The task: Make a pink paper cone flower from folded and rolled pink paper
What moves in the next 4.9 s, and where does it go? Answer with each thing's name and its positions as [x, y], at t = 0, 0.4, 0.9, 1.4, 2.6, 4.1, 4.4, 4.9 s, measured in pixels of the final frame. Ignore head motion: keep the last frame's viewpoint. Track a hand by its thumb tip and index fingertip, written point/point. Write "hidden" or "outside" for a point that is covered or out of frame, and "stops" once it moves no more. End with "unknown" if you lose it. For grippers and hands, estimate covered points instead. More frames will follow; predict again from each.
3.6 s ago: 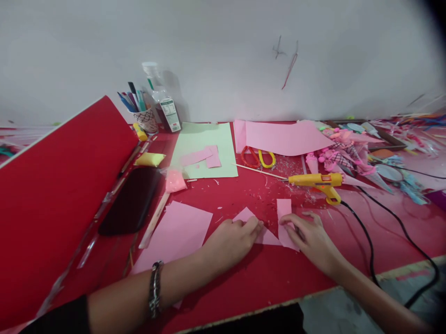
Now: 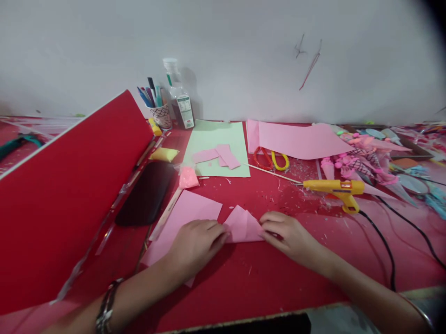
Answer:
folded pink paper triangle: [242, 226] [240, 226] [240, 225] [240, 225] [239, 223] [242, 226] [250, 209] [243, 219]
left hand: [224, 234]/[221, 239] [223, 229]/[217, 238] [219, 229]/[222, 226] [220, 240]/[232, 225] [218, 246]/[239, 226] [217, 249]/[239, 209] [241, 234]/[252, 202] [240, 203]/[236, 205]
right hand: [261, 233]/[261, 239] [256, 223]/[265, 231] [257, 221]/[264, 229] [256, 219]/[263, 227] [238, 257]/[223, 245] [265, 238]/[252, 219] [265, 214]/[254, 202] [255, 203]/[263, 214]

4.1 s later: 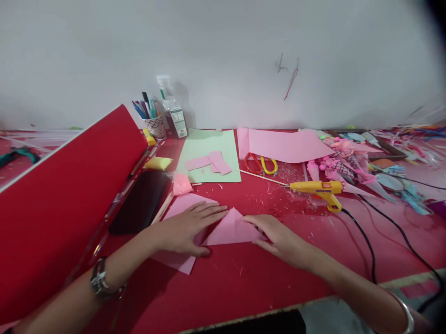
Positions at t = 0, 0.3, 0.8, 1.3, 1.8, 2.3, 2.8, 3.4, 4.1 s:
folded pink paper triangle: [233, 229] [239, 213] [231, 221] [232, 211] [231, 225] [230, 231] [219, 213] [227, 211] [227, 219]
left hand: [210, 253]/[230, 213] [231, 236]/[240, 205] [228, 207]/[225, 208] [194, 195]/[192, 202] [220, 223]/[210, 229] [220, 225]/[210, 238] [209, 206]/[205, 222] [227, 223]/[229, 206] [233, 242]/[214, 197]
right hand: [255, 239]/[242, 222] [252, 216]/[242, 205] [240, 206]/[248, 215] [254, 199]/[264, 213] [247, 209]/[243, 213] [243, 214]/[243, 222] [247, 199]/[242, 200] [238, 216]/[228, 209] [234, 224]/[247, 227]

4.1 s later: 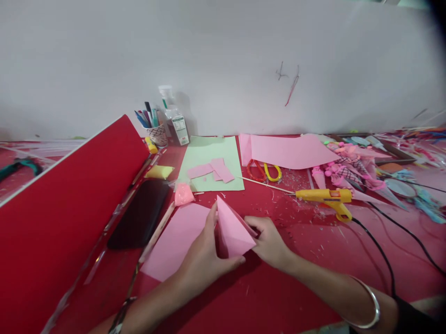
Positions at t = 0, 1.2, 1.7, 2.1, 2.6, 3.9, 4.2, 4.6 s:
folded pink paper triangle: [232, 231] [225, 213] [224, 211] [229, 218] [233, 224] [221, 236] stops
left hand: [239, 257]/[217, 207] [224, 230]/[230, 232] [222, 223]/[227, 232] [227, 231]/[229, 244] [228, 237]/[229, 238] [234, 239]/[235, 246] [234, 240]/[236, 249] [229, 235]/[231, 242]
right hand: [240, 237]/[253, 240] [247, 215]/[249, 224] [239, 224]/[238, 224] [236, 231]/[234, 239] [234, 239]/[237, 248] [236, 234]/[237, 238] [239, 227]/[238, 248] [236, 233]/[241, 251]

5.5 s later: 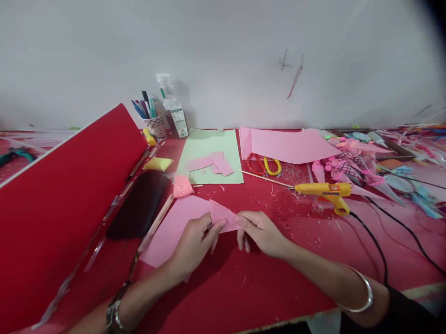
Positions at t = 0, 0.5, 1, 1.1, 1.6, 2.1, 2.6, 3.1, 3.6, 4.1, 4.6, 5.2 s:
folded pink paper triangle: [223, 218] [235, 230] [236, 228] [231, 226] [234, 229] [235, 228] [235, 227] [234, 219] [235, 220] [237, 223] [241, 232] [240, 232]
left hand: [223, 223]/[214, 243] [232, 234]/[225, 252] [229, 229]/[219, 254] [225, 226]/[216, 250] [224, 229]/[216, 252] [230, 229]/[223, 253] [226, 223]/[226, 248] [231, 229]/[237, 253] [236, 236]/[235, 253] [234, 236]/[228, 262] [231, 237]/[224, 265] [230, 232]/[224, 256]
right hand: [236, 219]/[241, 236] [234, 227]/[251, 237] [235, 228]/[237, 222] [234, 241]/[237, 204] [239, 234]/[231, 230] [233, 227]/[235, 224] [244, 217]/[234, 205] [236, 228]/[236, 232] [235, 225]/[243, 216] [232, 232]/[233, 236] [234, 237]/[230, 233] [236, 233]/[235, 231]

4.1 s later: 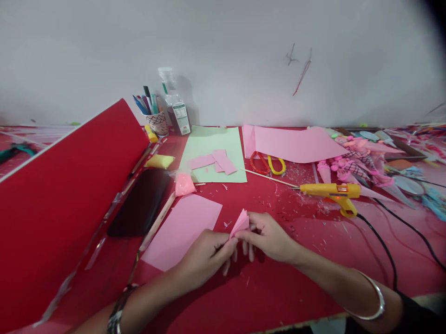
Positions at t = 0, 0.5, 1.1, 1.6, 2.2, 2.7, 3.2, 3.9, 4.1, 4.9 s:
folded pink paper triangle: [240, 224] [244, 233] [245, 233] [230, 242] [228, 234] [227, 232] [228, 230] [226, 247] [226, 244] [244, 189]
left hand: [238, 237]/[232, 263] [235, 238]/[227, 266] [234, 233]/[227, 256] [238, 239]/[231, 256] [227, 224]/[220, 245] [225, 223]/[216, 242] [225, 228]/[216, 258] [228, 234]/[208, 249] [223, 226]/[212, 254] [201, 272]/[210, 239]
right hand: [236, 233]/[237, 237] [238, 238]/[234, 233] [240, 233]/[239, 231] [238, 232]/[248, 251] [237, 238]/[244, 247] [234, 241]/[240, 250] [236, 239]/[242, 247] [234, 245]/[246, 255] [234, 241]/[243, 249] [259, 198]/[261, 177]

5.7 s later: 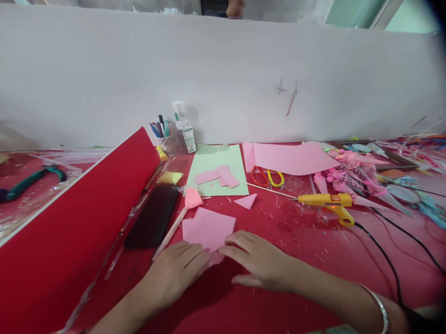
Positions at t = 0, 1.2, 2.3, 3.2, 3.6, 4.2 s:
pink rectangular paper sheet: [208, 237] [261, 244] [254, 234] stops
left hand: [206, 262]/[207, 267] [244, 275]/[253, 242] [246, 261]/[245, 222] [248, 258]/[244, 222] [247, 258]/[244, 222] [247, 263]/[244, 223]
right hand: [233, 282]/[220, 252] [292, 295]/[272, 273] [248, 232]/[252, 233] [248, 226]/[251, 228] stops

